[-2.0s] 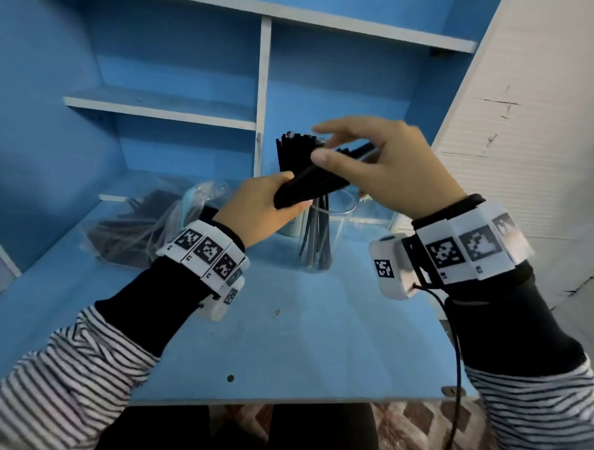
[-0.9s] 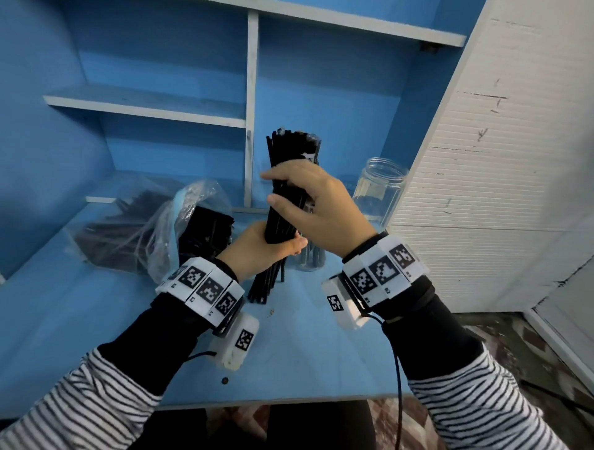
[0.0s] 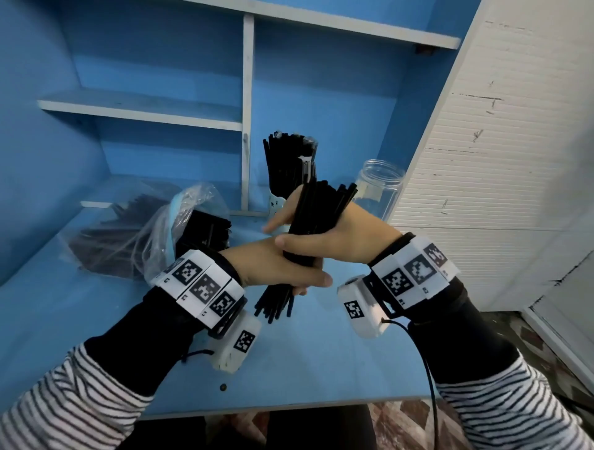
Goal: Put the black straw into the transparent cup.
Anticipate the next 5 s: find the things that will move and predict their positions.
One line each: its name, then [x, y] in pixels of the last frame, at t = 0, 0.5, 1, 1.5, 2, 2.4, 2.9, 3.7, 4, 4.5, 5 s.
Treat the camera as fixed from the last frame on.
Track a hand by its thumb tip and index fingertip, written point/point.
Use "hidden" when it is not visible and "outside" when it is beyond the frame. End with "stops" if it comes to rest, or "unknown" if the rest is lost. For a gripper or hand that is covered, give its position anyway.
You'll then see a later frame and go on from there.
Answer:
bundle of black straws: [303, 249] [394, 109] [358, 122] [330, 190] [310, 212] stops
single black straw: hidden hidden hidden hidden hidden hidden [192, 314] [238, 278] [231, 220] [230, 226] hidden
clear plastic bag of straws: [150, 235] [150, 235] [150, 235] [150, 235] [150, 235] [150, 235] [163, 245] [165, 243] [161, 243] [155, 240] [161, 242]
left hand: [332, 280]/[308, 288] [332, 218]/[294, 179] [330, 225]/[301, 189] [327, 226]/[305, 190] [329, 225]/[304, 191] [312, 229]/[294, 187] [196, 217]/[196, 198] [169, 227]/[172, 198] [160, 226]/[176, 201] [148, 219]/[161, 195] [160, 217]/[176, 189]
right hand: [279, 239]/[273, 226] [371, 97]/[380, 106] [346, 108]/[361, 121] [316, 175]/[334, 180] [318, 166]/[320, 135] [321, 151]/[323, 128] [212, 292]/[196, 288] [245, 294]/[234, 297] [262, 242]/[251, 238] [265, 234]/[256, 242] [175, 239]/[181, 223]

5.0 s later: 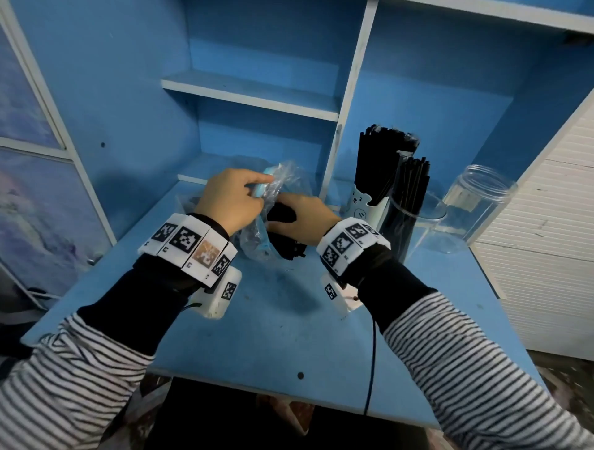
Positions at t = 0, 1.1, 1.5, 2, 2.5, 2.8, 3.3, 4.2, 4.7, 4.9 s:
bundle of black straws: [280, 213] [290, 191] [317, 204] [371, 207] [391, 197] [379, 227] [369, 240] [462, 206] [527, 125] [476, 146]
clear plastic bag of straws: [252, 223] [250, 216] [243, 211] stops
left hand: [256, 200]/[273, 174] [256, 192]/[267, 169] [308, 211]/[320, 174] [371, 213]/[365, 209] [414, 208]/[395, 217] [404, 231]/[395, 239] [394, 260]/[381, 261] [474, 252]/[456, 224] [425, 232]/[393, 184] [425, 228]/[401, 192]
right hand: [266, 223]/[270, 208] [308, 205]/[300, 192] [348, 211]/[337, 198] [399, 219]/[383, 189] [453, 119]/[444, 92] [403, 168]/[392, 148] [384, 204]/[374, 184] [471, 170]/[477, 182] [522, 98]/[533, 115] [475, 117]/[491, 129]

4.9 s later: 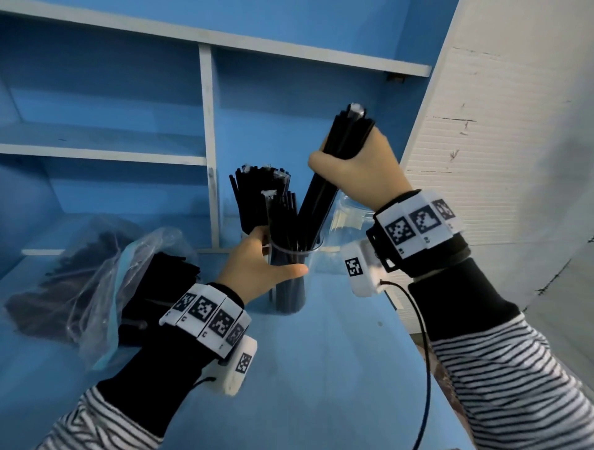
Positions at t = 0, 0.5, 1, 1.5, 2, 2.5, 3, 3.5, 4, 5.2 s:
bundle of black straws: [327, 181] [299, 232] [291, 245] hidden hidden hidden hidden hidden hidden hidden
bundle of black straws: hidden hidden hidden hidden hidden hidden [157, 278] [160, 263] [174, 267] [223, 270]
clear plastic bag of straws: [104, 289] [104, 289] [104, 289] [104, 289] [116, 299] [123, 296] [113, 295] [109, 296] [109, 298] [100, 296]
left hand: [307, 265]/[281, 229] [304, 266]/[281, 228] [308, 265]/[285, 229] [221, 262]/[226, 241] [137, 293]/[155, 255] [105, 275]/[123, 249] [101, 271]/[118, 245] [100, 270]/[115, 244] [110, 275]/[123, 249] [225, 293]/[231, 259]
right hand: [313, 157]/[334, 165] [285, 200]/[294, 206] [289, 192]/[278, 188] [249, 238]/[246, 240] [219, 348]/[220, 333] [151, 279]/[143, 275] [143, 294]/[128, 276] [159, 281]/[148, 263] [172, 288]/[170, 250] [240, 276]/[218, 264]

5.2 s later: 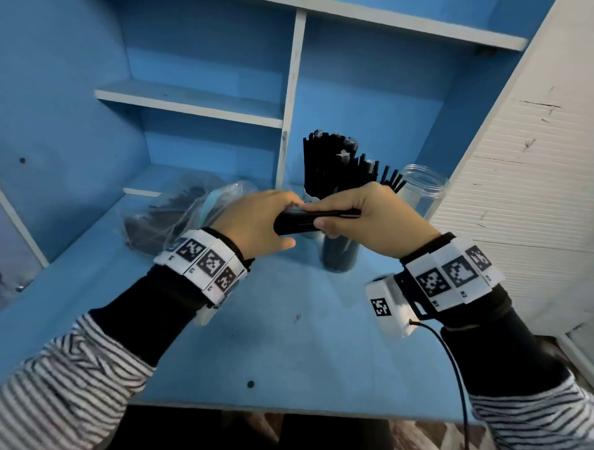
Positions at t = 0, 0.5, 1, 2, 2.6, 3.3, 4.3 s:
bundle of black straws: [292, 221] [336, 193] [317, 253] [403, 134] [394, 167] [366, 203] hidden
left hand: [295, 239]/[301, 211] [357, 211]/[337, 234] [346, 267]/[333, 283] [379, 220]/[338, 170] [372, 228]/[347, 186] [371, 228]/[348, 185] [284, 195]/[294, 173]
right hand: [318, 220]/[301, 207] [355, 124]/[353, 96] [309, 203]/[304, 192] [391, 100]/[398, 116] [384, 143]/[398, 152] [384, 145]/[395, 102] [347, 164]/[335, 157]

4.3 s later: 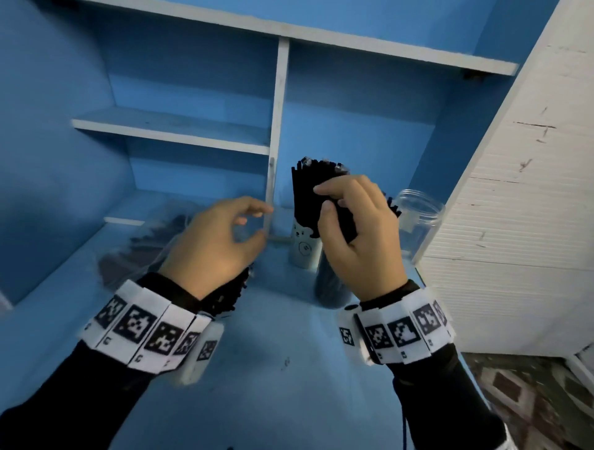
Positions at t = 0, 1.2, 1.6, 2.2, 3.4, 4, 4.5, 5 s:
bundle of black straws: hidden [215, 256] [208, 246] [230, 247] [303, 274] [294, 280] [315, 281] [384, 174]
clear plastic bag of straws: [162, 252] [174, 272] [167, 268] stops
left hand: [266, 232]/[275, 208] [194, 263]/[194, 231] [179, 253]/[181, 222] [201, 259]/[195, 219] [330, 282]/[325, 291] [328, 287]/[308, 321] [360, 322]/[331, 341] [370, 272]/[323, 207]
right hand: [331, 201]/[318, 193] [209, 264]/[199, 249] [207, 252]/[200, 237] [261, 259]/[249, 245] [298, 230]/[290, 229] [282, 254]/[324, 174] [290, 266]/[301, 271] [368, 148]/[376, 160]

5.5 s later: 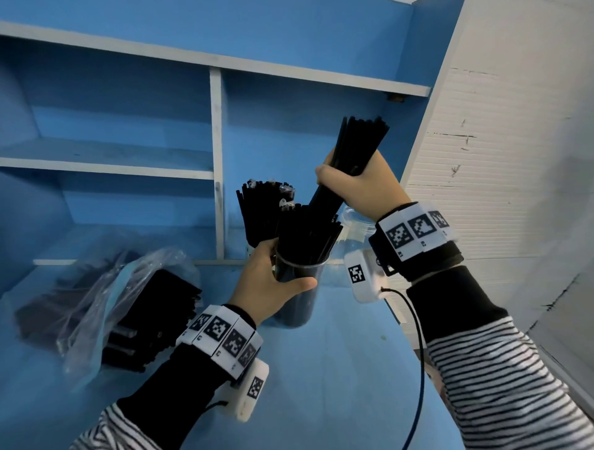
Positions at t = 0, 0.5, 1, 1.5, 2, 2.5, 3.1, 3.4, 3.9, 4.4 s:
bundle of black straws: [336, 186] [311, 238] [299, 255] hidden hidden hidden hidden hidden hidden hidden
bundle of black straws: hidden hidden hidden hidden hidden [151, 301] [142, 293] [142, 287] [165, 287] [219, 299]
clear plastic bag of straws: [107, 311] [107, 311] [107, 311] [107, 311] [113, 314] [98, 317] [82, 317] [78, 320] [68, 330] [60, 334]
left hand: [318, 281]/[288, 240] [316, 280]/[288, 241] [317, 280]/[288, 241] [301, 287]/[276, 237] [149, 296]/[150, 266] [115, 310]/[127, 284] [109, 296]/[119, 270] [108, 297]/[118, 269] [117, 295]/[118, 267] [226, 307]/[226, 295]
right hand: [319, 169]/[327, 178] [294, 208]/[312, 172] [296, 198]/[291, 189] [288, 207]/[284, 189] [194, 285]/[179, 286] [137, 323]/[133, 288] [140, 298]/[129, 284] [149, 293]/[136, 281] [194, 293]/[177, 282] [233, 309]/[213, 296]

